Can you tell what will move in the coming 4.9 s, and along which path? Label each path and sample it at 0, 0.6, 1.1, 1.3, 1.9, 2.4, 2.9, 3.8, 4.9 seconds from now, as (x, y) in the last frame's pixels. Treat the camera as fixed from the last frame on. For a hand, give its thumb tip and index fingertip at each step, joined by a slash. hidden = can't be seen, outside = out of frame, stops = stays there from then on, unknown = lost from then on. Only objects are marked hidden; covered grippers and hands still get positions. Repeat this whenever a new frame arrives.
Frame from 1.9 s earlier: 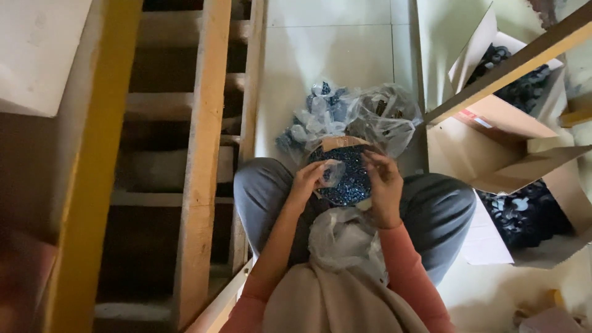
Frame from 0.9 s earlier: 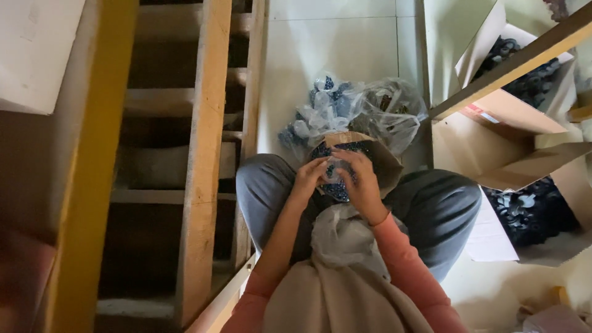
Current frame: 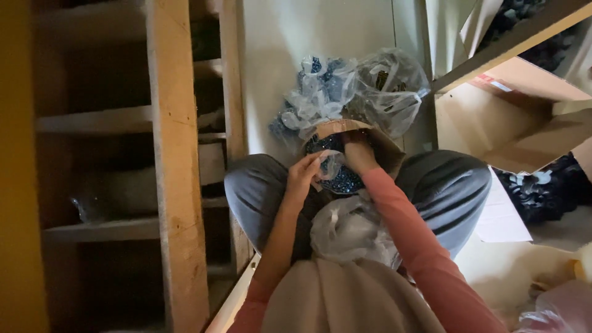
handful of small shiny blue pieces: hidden hidden (352, 174) (357, 178) (358, 171) (358, 176) (356, 177) (362, 181) (363, 180)
right hand: (336, 156)/(342, 132) (347, 180)/(341, 163) (349, 176)/(345, 168) (358, 163)/(350, 162) (366, 163)/(356, 158) (361, 168)/(351, 160) (355, 160)/(351, 164) (364, 171)/(356, 156) (366, 165)/(357, 166)

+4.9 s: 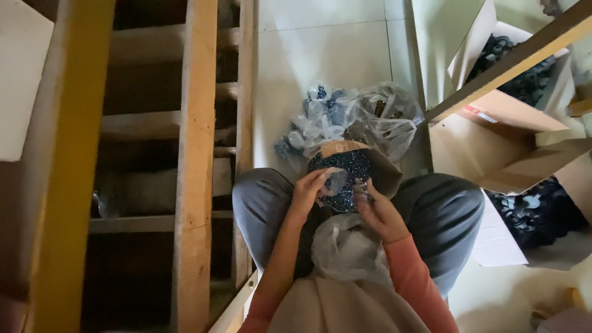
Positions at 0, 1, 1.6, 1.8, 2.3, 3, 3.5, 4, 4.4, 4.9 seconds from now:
right hand: (366, 180)/(357, 180) (358, 187)/(351, 183) (329, 185)/(332, 181) (335, 180)/(336, 180) (356, 183)/(354, 174) (362, 182)/(358, 182) (332, 180)/(334, 171) (367, 175)/(358, 185) (355, 173)/(349, 177) (358, 187)/(348, 178)

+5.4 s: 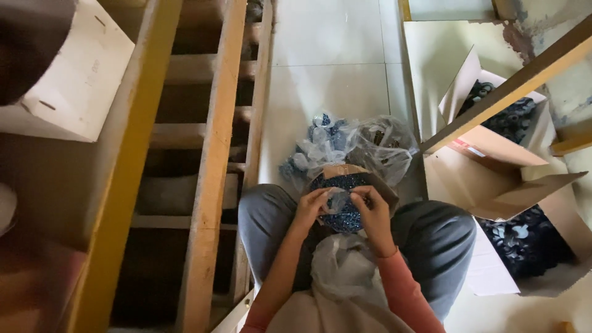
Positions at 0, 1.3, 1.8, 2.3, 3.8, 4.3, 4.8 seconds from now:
right hand: (351, 192)/(353, 188) (334, 201)/(336, 198) (363, 203)/(362, 189) (335, 198)/(333, 187) (366, 201)/(363, 203) (344, 202)/(339, 193) (363, 196)/(368, 187)

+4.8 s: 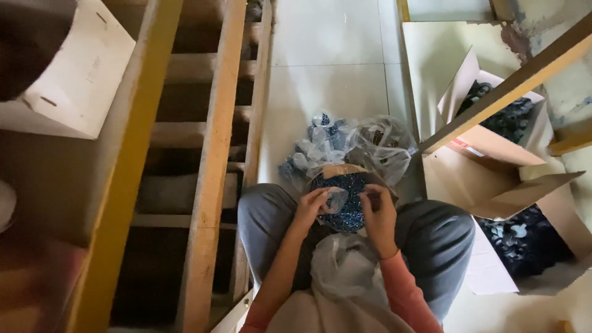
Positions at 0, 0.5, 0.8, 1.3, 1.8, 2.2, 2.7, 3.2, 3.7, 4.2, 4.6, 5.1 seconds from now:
handful of small shiny blue pieces: hidden hidden hidden hidden (351, 202) (360, 199) (359, 200) (353, 205) (362, 210) (356, 211) hidden hidden
right hand: (364, 195)/(368, 186) (351, 191)/(350, 180) (348, 214)/(346, 207) (336, 212)/(334, 195) (345, 204)/(344, 202) (365, 192)/(360, 189) (358, 189)/(352, 188) (351, 192)/(340, 189) (364, 194)/(353, 195) (357, 197)/(347, 190) (361, 203)/(356, 205) (350, 202)/(344, 196)

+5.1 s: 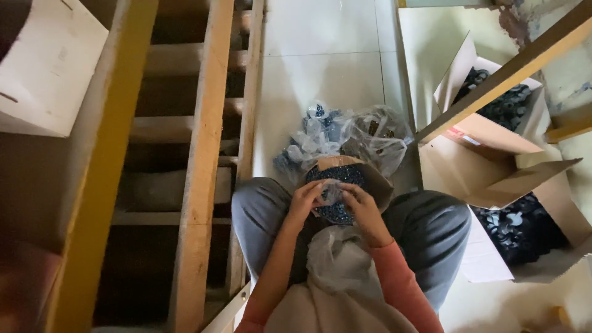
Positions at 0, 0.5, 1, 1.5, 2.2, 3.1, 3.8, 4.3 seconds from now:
small clear plastic bag: (330, 192) (331, 191) (331, 191) (331, 191) (334, 170) (328, 183) stops
left hand: (320, 183)/(325, 180) (320, 184)/(326, 181) (320, 184)/(325, 180) (318, 183)/(323, 179) (326, 166)/(327, 167) (320, 176)/(323, 175) stops
right hand: (343, 193)/(338, 188) (356, 184)/(350, 182) (353, 186)/(342, 174) (353, 180)/(343, 174) (370, 185)/(363, 181) (347, 185)/(342, 173) (337, 180)/(333, 176) (354, 199)/(363, 174)

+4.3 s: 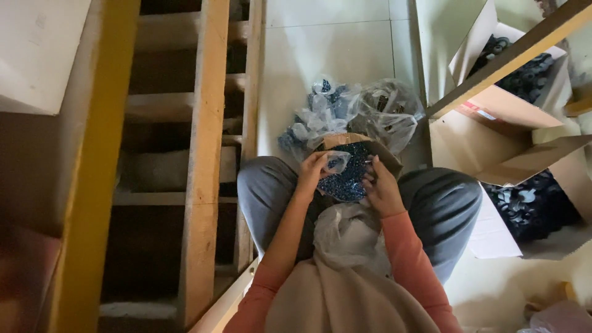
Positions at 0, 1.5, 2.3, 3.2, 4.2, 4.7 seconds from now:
right hand: (363, 179)/(372, 153) (338, 159)/(333, 154) (354, 156)/(344, 150) (337, 155)/(324, 146) (350, 174)/(355, 160) (347, 185)/(351, 172)

